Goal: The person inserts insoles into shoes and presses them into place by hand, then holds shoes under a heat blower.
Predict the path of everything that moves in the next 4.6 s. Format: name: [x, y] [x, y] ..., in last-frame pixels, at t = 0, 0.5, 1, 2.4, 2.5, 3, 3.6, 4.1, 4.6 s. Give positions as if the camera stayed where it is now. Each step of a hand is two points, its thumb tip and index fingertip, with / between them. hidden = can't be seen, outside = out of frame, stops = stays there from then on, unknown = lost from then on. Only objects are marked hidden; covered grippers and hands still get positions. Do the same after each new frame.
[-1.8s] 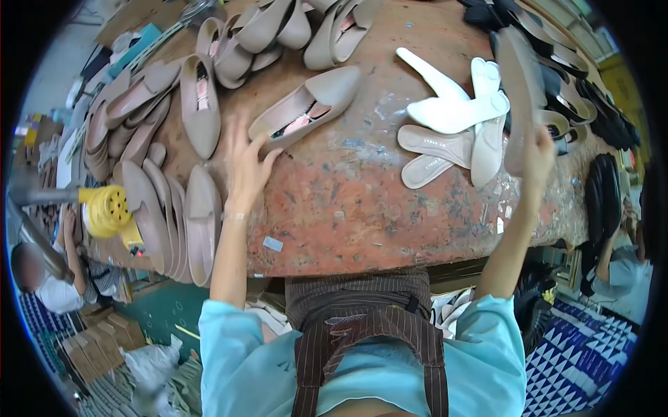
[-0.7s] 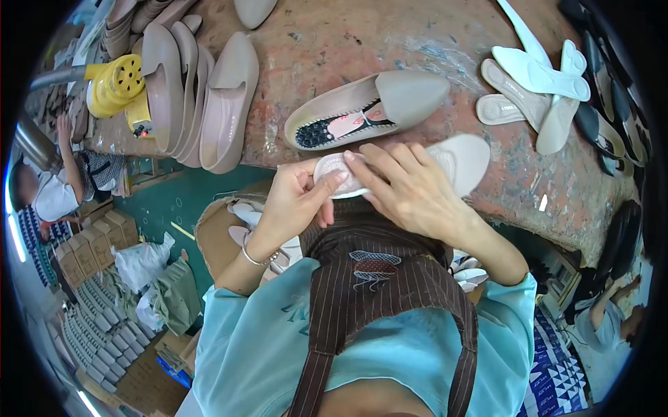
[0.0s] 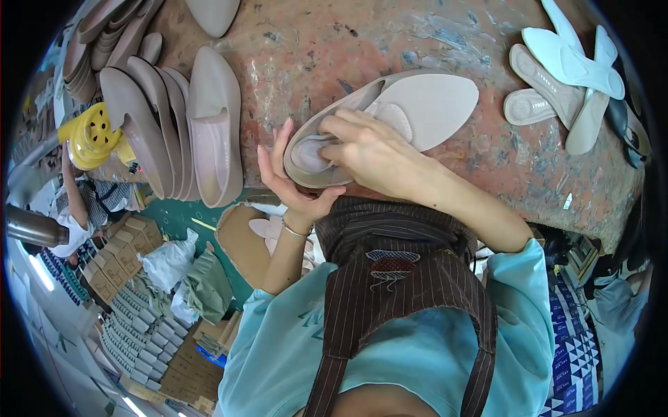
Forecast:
beige loafer: [360, 117] [367, 125] [385, 114] [391, 99] [331, 103] [197, 117] stops
beige loafer: hidden hidden hidden hidden hidden hidden outside [467, 76] [382, 155]
beige loafer: outside outside outside outside outside outside outside [339, 7] [339, 7]
beige and white insole: [391, 123] [393, 126] [392, 104] [384, 134] [316, 132] [200, 144] [199, 149] stops
beige and white insole: [572, 63] [572, 63] [572, 63] [572, 63] [572, 63] [566, 56] [629, 108] [606, 218] [413, 151]
left hand: [350, 189]/[253, 145] [331, 174]/[299, 132] [389, 197]/[349, 163] [395, 185]/[360, 165] [317, 181]/[264, 177] [219, 195]/[201, 190] outside [349, 144]/[350, 143] [354, 211]/[278, 149]
right hand: [342, 175]/[332, 154] [333, 184]/[316, 167] [419, 77]/[418, 53] [374, 113]/[367, 101] [439, 191]/[416, 171] [572, 65]/[589, 85] unknown

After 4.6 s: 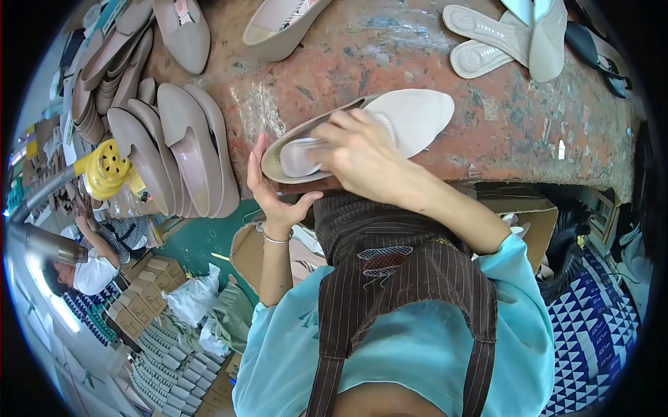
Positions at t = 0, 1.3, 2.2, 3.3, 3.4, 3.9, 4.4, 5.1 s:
beige loafer: [329, 133] [370, 98] [386, 80] [373, 69] [367, 77] [177, 136] [182, 139] [182, 139]
beige and white insole: [371, 130] [371, 152] [388, 117] [367, 98] [354, 105] [182, 164] stops
beige and white insole: [547, 42] [547, 42] [547, 42] [547, 42] [547, 42] [543, 36] [529, 41] [560, 62]
beige and white insole: hidden hidden hidden hidden hidden outside [525, 12] [497, 37]
left hand: [326, 196]/[248, 150] [399, 179]/[342, 147] [404, 167]/[349, 130] [388, 159]/[373, 139] [357, 169]/[353, 164] [204, 192]/[198, 202] [502, 67]/outside [527, 48]/[532, 32]
right hand: [334, 167]/[320, 155] [390, 167]/[377, 153] [368, 100]/[376, 56] [384, 106]/[376, 101] [487, 37]/[470, 17] [529, 40]/[557, 33] [506, 91]/[508, 38] [542, 74]/[539, 53]

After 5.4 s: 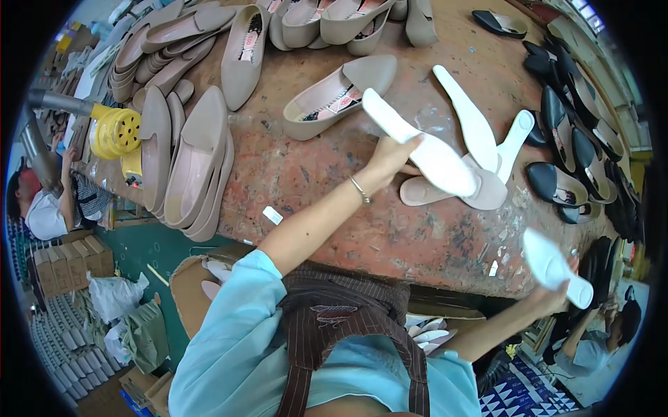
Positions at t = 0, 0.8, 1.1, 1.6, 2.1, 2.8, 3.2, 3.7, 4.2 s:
beige loafer: [339, 97] [307, 210] [305, 207] [314, 213] [320, 200] [353, 188] [355, 187] [348, 184] [192, 150]
beige and white insole: [556, 269] [386, 228] [322, 218] [322, 217] [314, 205] [338, 205] [345, 205] [342, 206] [185, 172]
beige and white insole: [421, 144] [432, 145] [432, 145] [432, 145] [432, 145] [432, 145] [432, 145] [432, 145] [432, 107]
left hand: [425, 135]/[425, 137] [271, 230]/[266, 219] [278, 253]/[238, 190] [265, 232]/[259, 192] [295, 249]/[277, 224] [349, 259]/[301, 218] [348, 254]/[304, 219] [338, 251]/[315, 227] [191, 209]/[187, 210]
right hand: [567, 275]/[572, 266] [355, 243]/[347, 226] [279, 236]/[277, 225] [266, 237]/[257, 222] [337, 180]/[343, 156] [339, 211]/[347, 176] [320, 219]/[336, 191] [332, 193]/[330, 183] [437, 125]/[445, 121]

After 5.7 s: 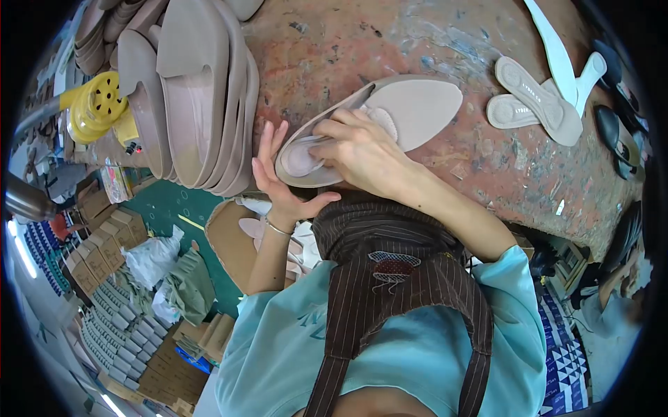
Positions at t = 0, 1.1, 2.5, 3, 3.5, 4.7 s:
beige loafer: [350, 125] [392, 82] [419, 89] outside [284, 21] hidden
beige and white insole: [381, 125] [388, 154] [401, 126] [316, 104] [224, 93] hidden
stack of beige loafers: [209, 104] [209, 104] [209, 104] [210, 106] [218, 98] [100, 220]
left hand: [344, 196]/[251, 157] [416, 181]/[351, 138] [405, 189]/[332, 138] [245, 168]/[190, 172] [224, 196]/[191, 164] [110, 250]/[106, 222]
right hand: [334, 166]/[318, 154] [403, 177]/[392, 151] [384, 87]/[373, 70] [329, 28]/outside [236, 127]/[251, 87] [302, 112]/[294, 97]

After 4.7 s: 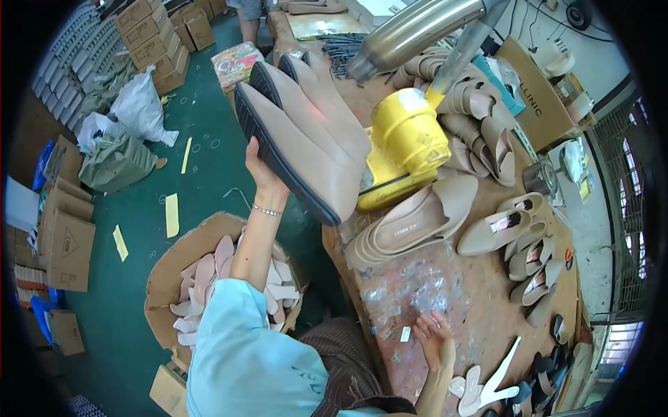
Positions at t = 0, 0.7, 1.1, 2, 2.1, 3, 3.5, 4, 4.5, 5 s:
stack of beige loafers: [305, 136] [292, 111] [281, 120] [375, 86] stops
stack of beige loafers: [412, 224] [412, 224] [412, 224] [412, 224] [412, 224] [305, 204] [303, 97] [293, 120] [300, 171] [330, 32]
left hand: [247, 136]/[274, 120] [233, 116]/[255, 100] [217, 134]/[240, 110] [312, 117]/[315, 120] [323, 167]/[326, 170] [240, 201]/[269, 178] [244, 94]/[266, 81] [233, 118]/[256, 105] [254, 163]/[261, 148] [317, 49]/[325, 50]
right hand: [436, 326]/[433, 312] [431, 324]/[428, 315] [430, 324]/[428, 314] [427, 316]/[414, 310] [425, 297]/[407, 292] [397, 268]/[368, 258] [431, 307]/[424, 298] stops

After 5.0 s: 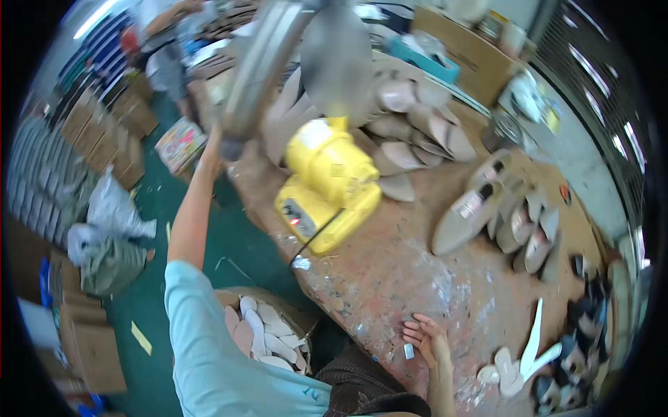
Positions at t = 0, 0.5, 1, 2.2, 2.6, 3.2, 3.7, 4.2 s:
beige loafer: [551, 261] [551, 261] [566, 256] [498, 341] [498, 341] [458, 379] [463, 359] [456, 350]
beige and white insole: [531, 339] [531, 339] [535, 333] hidden hidden [495, 402] [468, 378] [443, 352]
left hand: [224, 117]/[234, 111] [344, 281]/[348, 271] [549, 292]/[564, 283] [504, 376]/[501, 367] [474, 353]/[485, 335] [429, 372]/[424, 361] [417, 370]/[433, 337] [413, 376]/[420, 334]
right hand: [422, 323]/[415, 316] [475, 336]/[473, 328] [530, 333]/[540, 328] [526, 383]/[525, 373] [518, 384]/[518, 373] [505, 375]/[505, 364] [454, 382]/[456, 374] [413, 360]/[416, 348]

